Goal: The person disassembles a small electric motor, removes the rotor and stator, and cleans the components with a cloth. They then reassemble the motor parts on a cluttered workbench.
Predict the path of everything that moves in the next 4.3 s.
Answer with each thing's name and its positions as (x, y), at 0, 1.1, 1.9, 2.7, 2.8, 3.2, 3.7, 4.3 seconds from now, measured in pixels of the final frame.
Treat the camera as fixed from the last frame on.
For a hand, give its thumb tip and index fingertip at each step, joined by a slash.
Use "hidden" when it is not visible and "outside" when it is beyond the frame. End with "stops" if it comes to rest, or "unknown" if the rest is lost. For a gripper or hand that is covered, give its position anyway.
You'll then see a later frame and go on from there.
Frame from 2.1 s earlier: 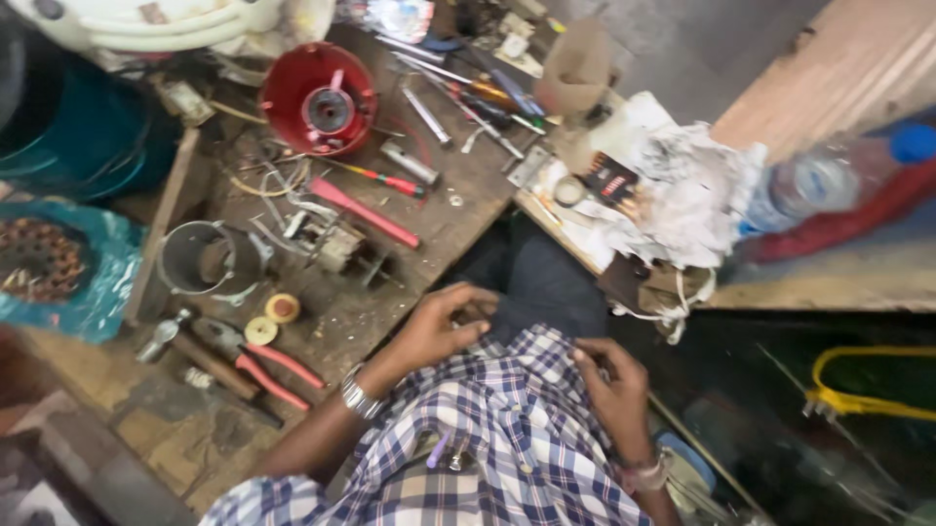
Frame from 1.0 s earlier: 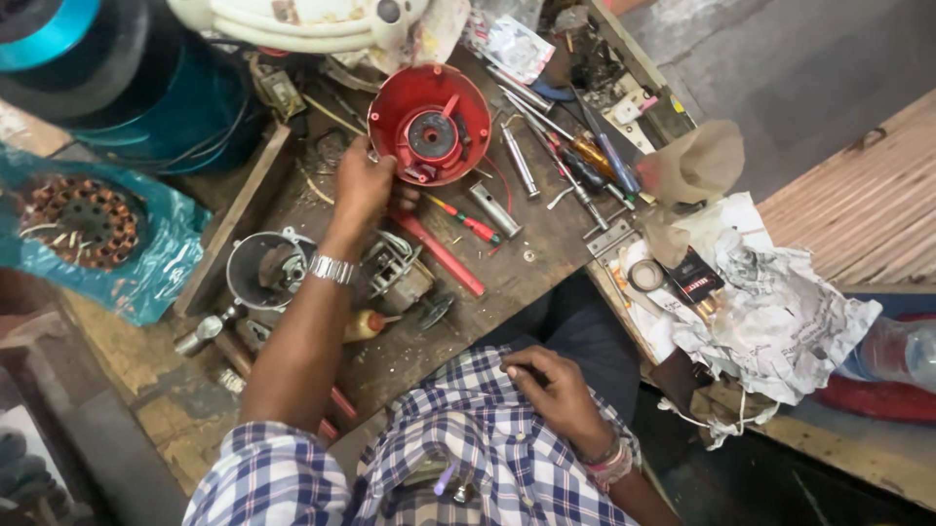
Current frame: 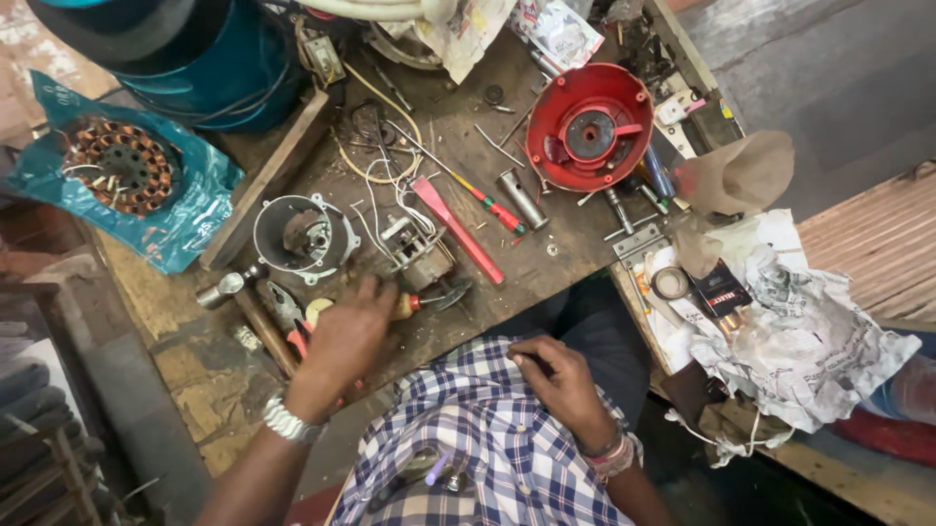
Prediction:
small yellow oil bottle with red cap: (401, 305) (630, 241) (628, 256) stops
long flat red tool: (458, 229) (458, 229) (458, 229) (458, 229) (458, 229) (490, 257) (504, 263) (504, 263)
grey metal motor casing: (304, 237) (304, 237) (304, 237) (304, 237) (304, 237) (313, 257) (323, 267) (323, 267)
left hand: (395, 336)/(390, 287) (420, 349)/(406, 315) (403, 311)/(337, 262) (342, 310)/(288, 278) (321, 309)/(269, 279) (297, 330)/(259, 309) (195, 273)/(131, 234) (173, 269)/(160, 243)
right hand: (518, 360)/(514, 351) (607, 255)/(648, 229) (422, 388)/(468, 306) (499, 311)/(509, 281) (494, 310)/(507, 278) (516, 322)/(525, 302) (525, 376)/(534, 345) (509, 406)/(508, 369)

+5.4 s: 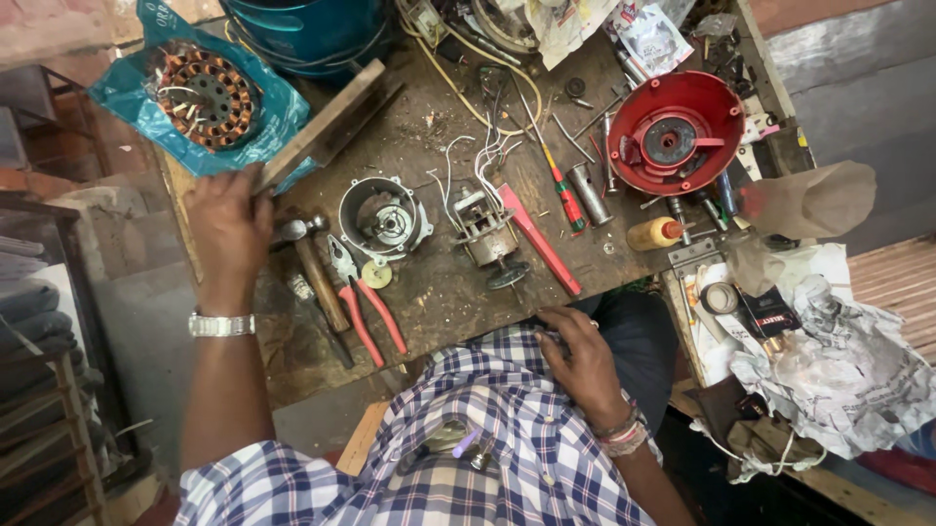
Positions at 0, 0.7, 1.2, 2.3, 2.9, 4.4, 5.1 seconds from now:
wide wooden plank: (319, 129) (338, 138) (348, 116) (268, 81) stops
narrow dark wooden strip: (358, 123) (358, 123) (358, 123) (401, 130) (341, 100) (299, 86) (299, 86)
left hand: (270, 194)/(260, 170) (286, 206)/(279, 179) (312, 163)/(301, 136) (350, 145)/(346, 139) (281, 119)/(267, 111) (299, 27)/(315, 7) (402, 253)/(392, 245)
right hand: (540, 338)/(542, 312) (543, 332)/(545, 308) (543, 332)/(545, 309) (536, 325)/(538, 303) (529, 330)/(531, 309) (521, 299)/(525, 280) (510, 288)/(513, 272)

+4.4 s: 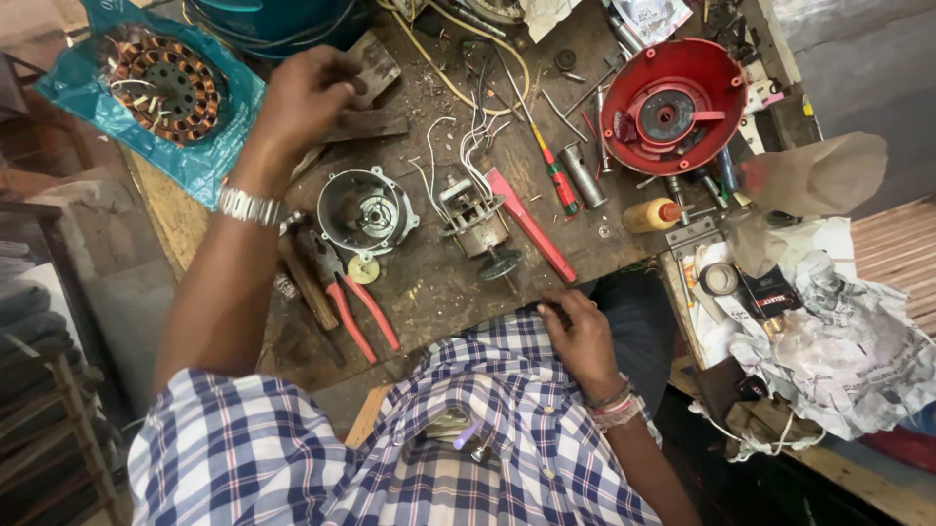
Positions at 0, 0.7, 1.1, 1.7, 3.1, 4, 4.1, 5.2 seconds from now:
long flat red tool: (531, 224) (531, 224) (531, 224) (531, 224) (545, 227) (299, 314) (235, 331) (258, 339)
left hand: (344, 88)/(356, 67) (445, 281)/(436, 275) (472, 304)/(468, 293) (455, 306)/(466, 279) (516, 339)/(520, 321) (308, 322)/(292, 312) (249, 333)/(229, 334) (312, 339)/(235, 293)
right hand: (542, 309)/(545, 292) (534, 303)/(536, 288) (537, 310)/(540, 296) (542, 316)/(545, 300) (584, 264)/(574, 274) (511, 414)/(498, 374) (515, 405)/(504, 363) (540, 412)/(535, 371)

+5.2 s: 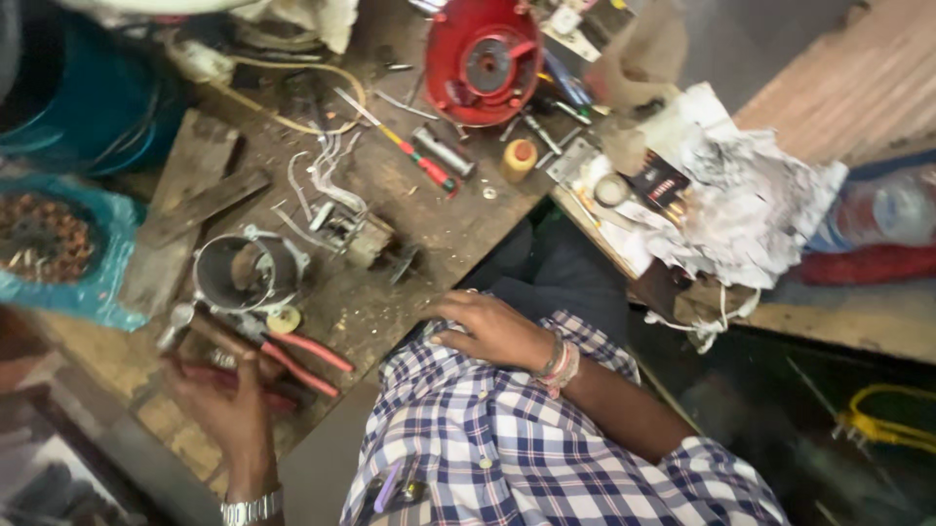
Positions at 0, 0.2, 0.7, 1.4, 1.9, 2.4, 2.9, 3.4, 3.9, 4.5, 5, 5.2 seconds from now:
crumpled white newspaper: (746, 202) (746, 202) (746, 202) (746, 202) (746, 202) (746, 202) (764, 184) (785, 182) (798, 178) (751, 163) (748, 169) (813, 171)
left hand: (256, 362)/(184, 352) (248, 356)/(179, 347) (462, 353)/(407, 292) (402, 307)/(348, 264) (444, 311)/(401, 270) (458, 315)/(433, 271) (452, 318)/(431, 277) (451, 311)/(449, 276) (442, 305)/(440, 279) (461, 308)/(462, 289) (475, 309)/(480, 289) (472, 298)/(476, 283)
right hand: (439, 342)/(425, 314) (463, 315)/(443, 272) (460, 261)/(413, 243) (533, 328)/(505, 319) (564, 298)/(561, 286) (639, 251)/(665, 218) (730, 221)/(754, 193) (827, 181)/(827, 172) (816, 234)/(845, 222) (703, 213)/(733, 187) (775, 198)/(785, 170) (873, 178)/(892, 154)

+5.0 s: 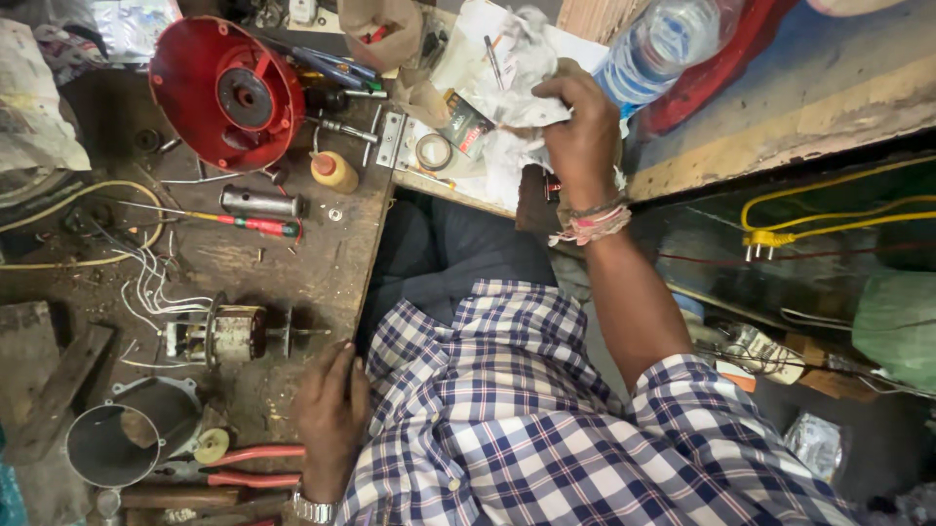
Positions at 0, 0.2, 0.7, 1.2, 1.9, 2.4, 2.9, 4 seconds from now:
crumpled white newspaper: (529, 91) (572, 70) (531, 81) (550, 59) stops
translucent brownish plastic container: (380, 32) (380, 32) (380, 32) (380, 32) (380, 32) outside (459, 38) outside
left hand: (358, 366)/(350, 347) (350, 358)/(343, 344) (351, 353)/(341, 338) (371, 309)/(357, 286) (362, 295)/(342, 268) (361, 290)/(343, 263) (345, 286)/(328, 260) (344, 278)/(329, 254)
right hand: (556, 112)/(545, 85) (604, 62)/(599, 37) (566, 87)/(565, 67) (449, 142)/(453, 87) (488, 43)/(472, 41) (351, 12)/outside (474, 54)/(468, 41) outside

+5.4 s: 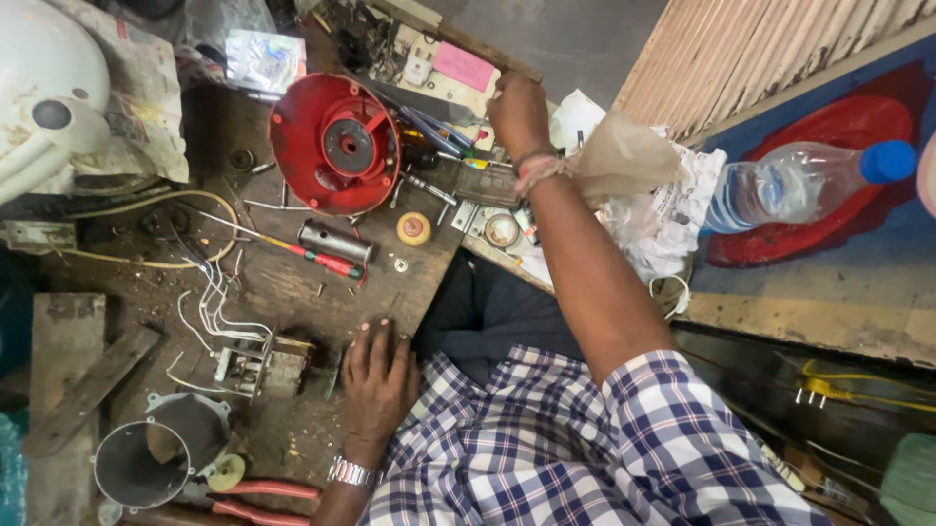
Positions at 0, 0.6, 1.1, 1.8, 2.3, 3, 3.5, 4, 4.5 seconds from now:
small dark rectangular case: (484, 183) (484, 183) (484, 183) (484, 183) (484, 183) (484, 183) (493, 180) (433, 322) (371, 352)
left hand: (412, 359)/(403, 333) (408, 358)/(400, 333) (411, 353)/(402, 327) (412, 351)/(401, 325) (412, 355)/(403, 331) (408, 348)/(399, 327) (411, 360)/(404, 334) (426, 388)/(387, 346) (312, 373)/(345, 344)
right hand: (495, 88)/(495, 80) (483, 89)/(512, 64) (426, 76)/(404, 51) (544, 68)/(538, 59) (578, 90)/(569, 84) (547, 165)/(550, 148) (501, 203)/(504, 167) (436, 359)/(438, 318) (379, 405)/(374, 350)

